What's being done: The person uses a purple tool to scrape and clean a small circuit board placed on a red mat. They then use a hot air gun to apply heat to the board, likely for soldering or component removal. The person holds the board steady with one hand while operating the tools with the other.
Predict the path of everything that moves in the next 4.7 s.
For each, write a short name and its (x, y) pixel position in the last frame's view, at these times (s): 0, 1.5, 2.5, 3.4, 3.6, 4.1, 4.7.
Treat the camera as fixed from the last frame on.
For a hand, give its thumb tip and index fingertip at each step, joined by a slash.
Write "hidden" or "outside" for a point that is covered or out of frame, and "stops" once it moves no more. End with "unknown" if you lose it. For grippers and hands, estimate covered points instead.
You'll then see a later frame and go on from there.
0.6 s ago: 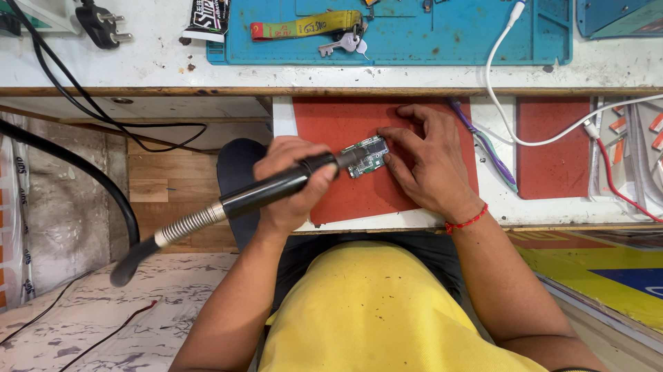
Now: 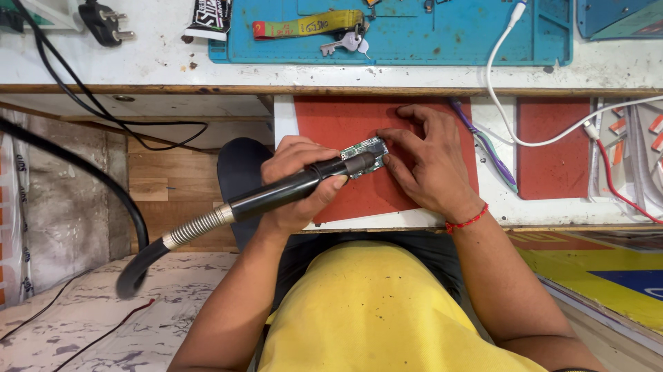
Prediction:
black hot air gun: (280, 192) (269, 194) (259, 188) (285, 193) stops
left hand: (342, 179)/(335, 159) (332, 175)/(326, 160) (314, 159)/(307, 146) (350, 185)/(340, 160) (353, 185)/(341, 161) (350, 185)/(340, 162) (352, 191)/(344, 165)
right hand: (388, 158)/(381, 133) (391, 151)/(394, 120) (379, 166)/(382, 129) stops

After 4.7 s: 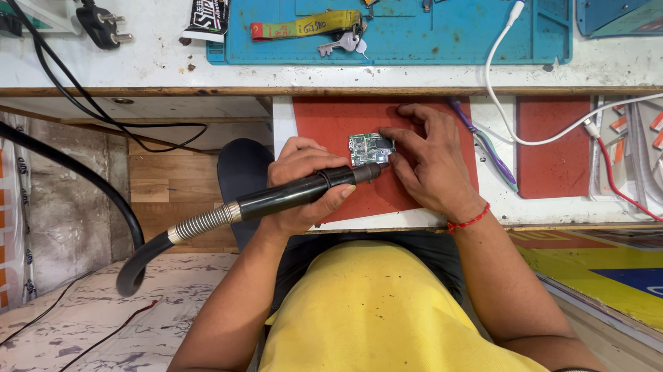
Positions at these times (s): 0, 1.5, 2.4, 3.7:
black hot air gun: (287, 196) (259, 190) (266, 193) (273, 197)
left hand: (353, 190)/(344, 164) (316, 154)/(308, 147) (324, 162)/(315, 151) (338, 184)/(331, 165)
right hand: (395, 158)/(384, 131) (378, 166)/(381, 128) (396, 160)/(384, 128) (393, 162)/(385, 129)

